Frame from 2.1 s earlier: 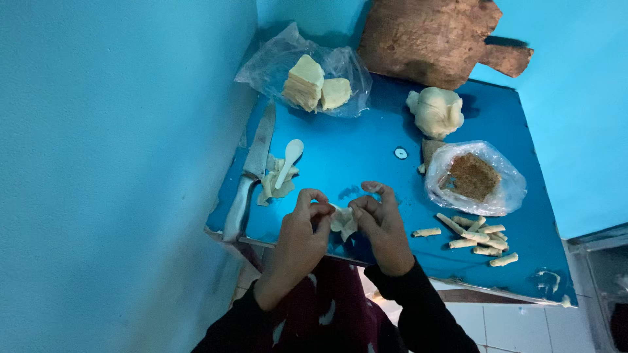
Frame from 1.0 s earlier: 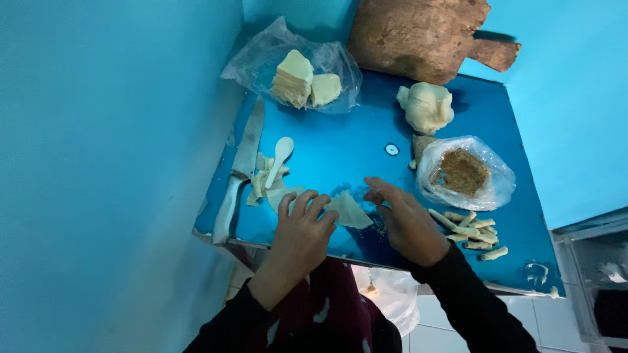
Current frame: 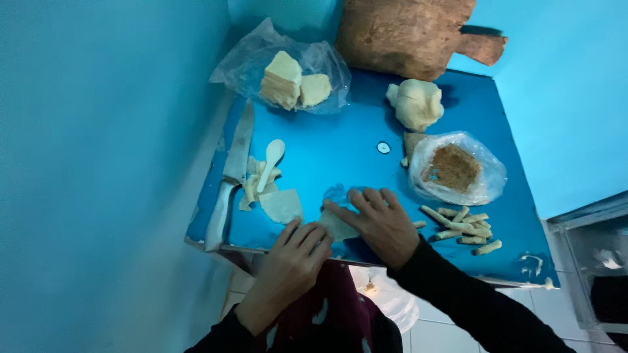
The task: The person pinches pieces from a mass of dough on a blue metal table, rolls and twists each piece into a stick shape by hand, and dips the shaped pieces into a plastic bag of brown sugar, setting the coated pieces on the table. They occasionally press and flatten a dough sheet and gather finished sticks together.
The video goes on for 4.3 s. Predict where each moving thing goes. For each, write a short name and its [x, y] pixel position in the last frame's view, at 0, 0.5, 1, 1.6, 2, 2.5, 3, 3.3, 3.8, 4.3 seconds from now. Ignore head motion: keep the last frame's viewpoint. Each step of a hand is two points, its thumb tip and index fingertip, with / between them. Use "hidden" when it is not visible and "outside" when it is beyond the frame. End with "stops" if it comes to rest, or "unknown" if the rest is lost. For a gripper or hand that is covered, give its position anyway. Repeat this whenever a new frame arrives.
thin dough wrapper: [339, 226] [338, 225] [338, 225] [338, 225] [342, 224] [340, 222] [340, 218] [337, 218] [339, 214] [338, 208]
left hand: [328, 253]/[327, 238] [327, 254]/[328, 237] [320, 236]/[308, 229] [322, 230]/[311, 231] [324, 229]/[320, 231] [322, 235]/[332, 232] [328, 222]/[331, 217] [325, 226]/[329, 223] [324, 216]/[324, 220] [325, 232]/[319, 220]
right hand: [359, 216]/[334, 200] [441, 181]/[455, 161] [414, 176]/[416, 172] [358, 232]/[335, 207] [364, 227]/[361, 195] [362, 232]/[353, 192] [343, 225]/[336, 180] [348, 235]/[340, 206] [357, 219]/[342, 186] [356, 220]/[339, 187]

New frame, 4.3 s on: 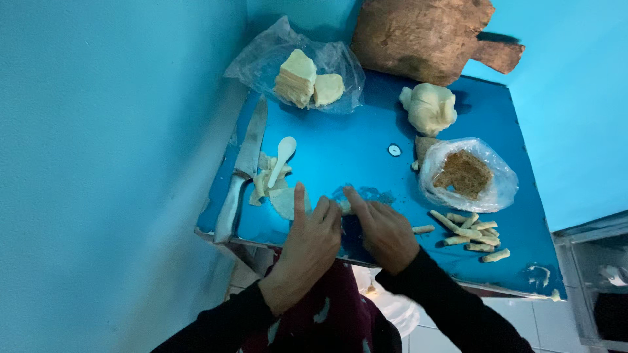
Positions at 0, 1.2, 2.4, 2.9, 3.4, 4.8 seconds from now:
thin dough wrapper: [286, 202] [338, 216] [339, 225] [342, 224] stops
left hand: [332, 231]/[326, 219] [326, 233]/[334, 218] [337, 257]/[334, 231] [339, 261]/[341, 238] [338, 262]/[344, 243] [346, 267]/[349, 238]
right hand: [364, 220]/[349, 187] [438, 219]/[433, 189] [346, 221]/[351, 174] [357, 222]/[361, 179] [380, 222]/[352, 197] [587, 292]/[579, 256]

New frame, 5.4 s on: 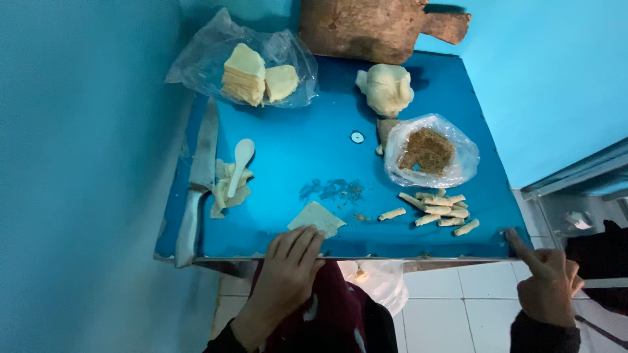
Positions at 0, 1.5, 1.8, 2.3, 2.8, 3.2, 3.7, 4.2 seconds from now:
left hand: [324, 264]/[321, 235] [316, 264]/[313, 237] [292, 235]/[286, 222] [299, 226]/[292, 227] [302, 225]/[298, 224] [299, 242]/[311, 229] [304, 218]/[308, 220] [304, 217]/[310, 212]
right hand: [540, 281]/[511, 242] [408, 160]/[407, 152] [408, 156]/[431, 134] [311, 225]/[312, 201] [338, 226]/[339, 189] [338, 224]/[333, 182] [322, 220]/[311, 179] [326, 219]/[319, 180]

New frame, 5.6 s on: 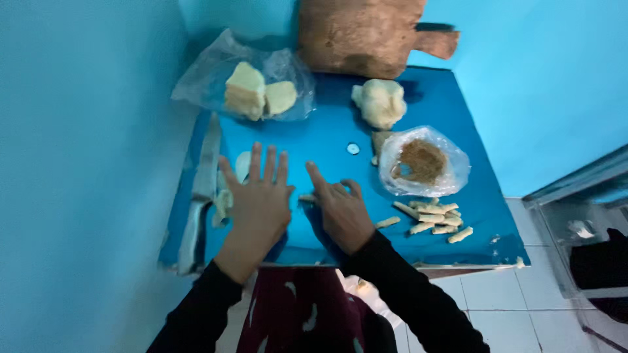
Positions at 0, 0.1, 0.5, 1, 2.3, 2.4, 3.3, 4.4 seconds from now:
thin dough wrapper: [308, 198] [343, 198] hidden hidden hidden hidden hidden hidden
left hand: [290, 189]/[283, 158] [295, 188]/[290, 167] [380, 225]/[383, 216] [440, 218]/[430, 193] [435, 207]/[422, 172] [448, 219]/[442, 179] [139, 297]/[155, 280] [255, 78]/[235, 50]
right hand: [323, 203]/[320, 166] [354, 201]/[359, 163] [459, 213]/[490, 191] [449, 201]/[463, 187] [472, 215]/[450, 195] [472, 215]/[454, 194] [382, 256]/[376, 259] [244, 102]/[257, 51]

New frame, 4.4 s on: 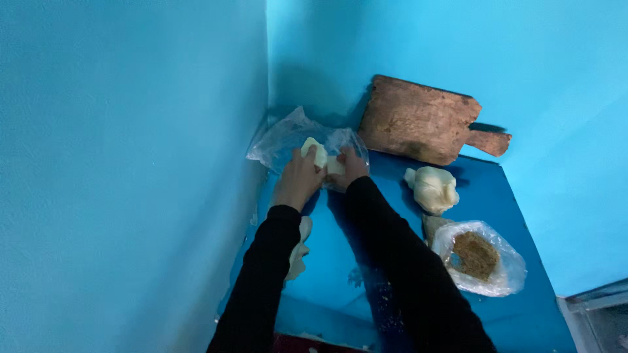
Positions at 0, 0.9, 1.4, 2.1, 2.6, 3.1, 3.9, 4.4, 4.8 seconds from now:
small stack of dough wrappers: [336, 165] [378, 250] [360, 315] [485, 352] [514, 265] [615, 335] outside outside outside
plastic bag of brown sugar: [477, 257] [477, 257] [477, 257] [477, 257] [481, 250] [513, 290] outside outside outside
left hand: [331, 159]/[317, 133] [372, 247]/[381, 242] [325, 296]/[324, 279] [402, 268]/[396, 253] [473, 223]/[456, 228] [415, 267]/[433, 255] outside outside outside
right hand: [313, 174]/[333, 135] [380, 259]/[401, 198] [360, 310]/[367, 279] [494, 352]/[490, 311] [506, 260]/[513, 234] outside outside outside outside

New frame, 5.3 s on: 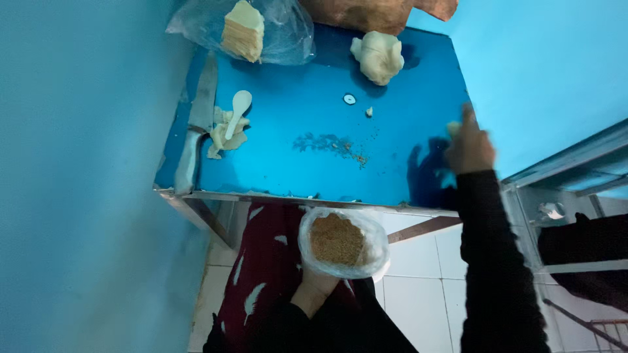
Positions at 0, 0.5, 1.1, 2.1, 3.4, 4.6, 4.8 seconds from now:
small stack of dough wrappers: [454, 130] [363, 136] [387, 135] [317, 211] [440, 80] [280, 145] [282, 143]
plastic bag of brown sugar: hidden hidden [328, 229] [316, 235] [422, 116] stops
right hand: [446, 138]/[461, 105] [368, 140]/[369, 115] [391, 136]/[396, 118] [338, 211]/[326, 184] [439, 77]/[461, 42] [364, 110]/[363, 101] [360, 111]/[361, 108]

